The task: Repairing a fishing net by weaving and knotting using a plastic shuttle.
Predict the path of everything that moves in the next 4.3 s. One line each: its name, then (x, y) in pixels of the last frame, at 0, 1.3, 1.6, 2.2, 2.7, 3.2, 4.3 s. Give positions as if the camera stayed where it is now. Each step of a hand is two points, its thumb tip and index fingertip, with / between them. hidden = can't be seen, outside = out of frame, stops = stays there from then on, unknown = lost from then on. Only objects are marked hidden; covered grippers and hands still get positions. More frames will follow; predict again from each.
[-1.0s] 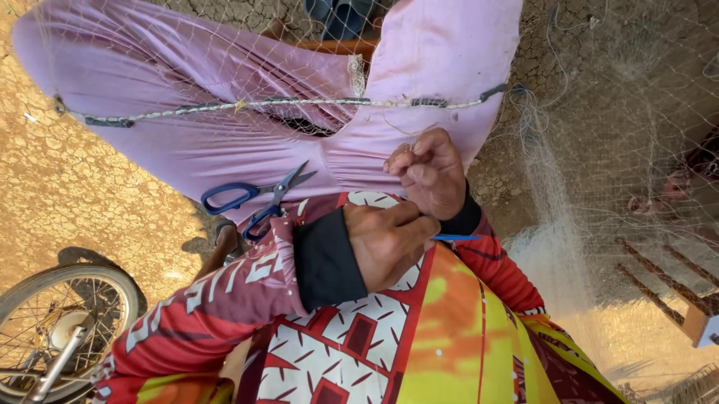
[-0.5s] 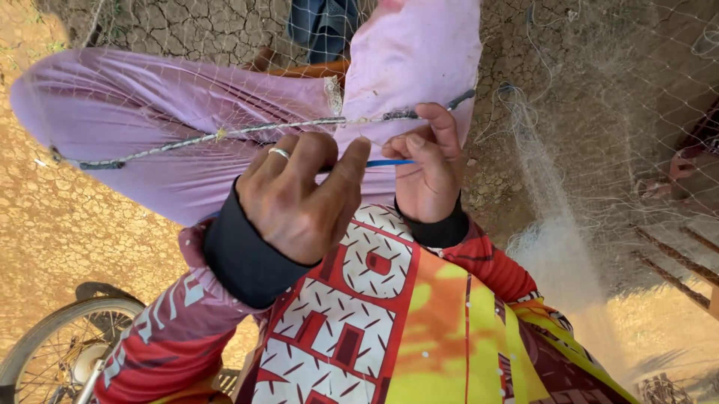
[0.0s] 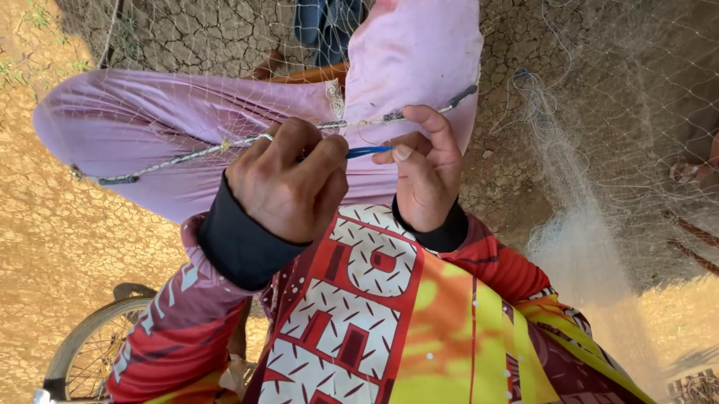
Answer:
blue plastic netting shuttle: (357, 151) (228, 187) (190, 197) (312, 242) (329, 250) (335, 228) hidden
left hand: (334, 160)/(338, 148) (253, 195)/(252, 169) (206, 213)/(210, 195) (307, 242)/(316, 222) (331, 252)/(347, 237) (337, 227)/(348, 220) (458, 368)/(435, 369)
right hand: (400, 152)/(410, 109) (364, 153)/(390, 102) (364, 155)/(387, 103) (362, 164)/(366, 135) (348, 146)/(360, 136) (364, 165)/(367, 162) (394, 155)/(398, 152)

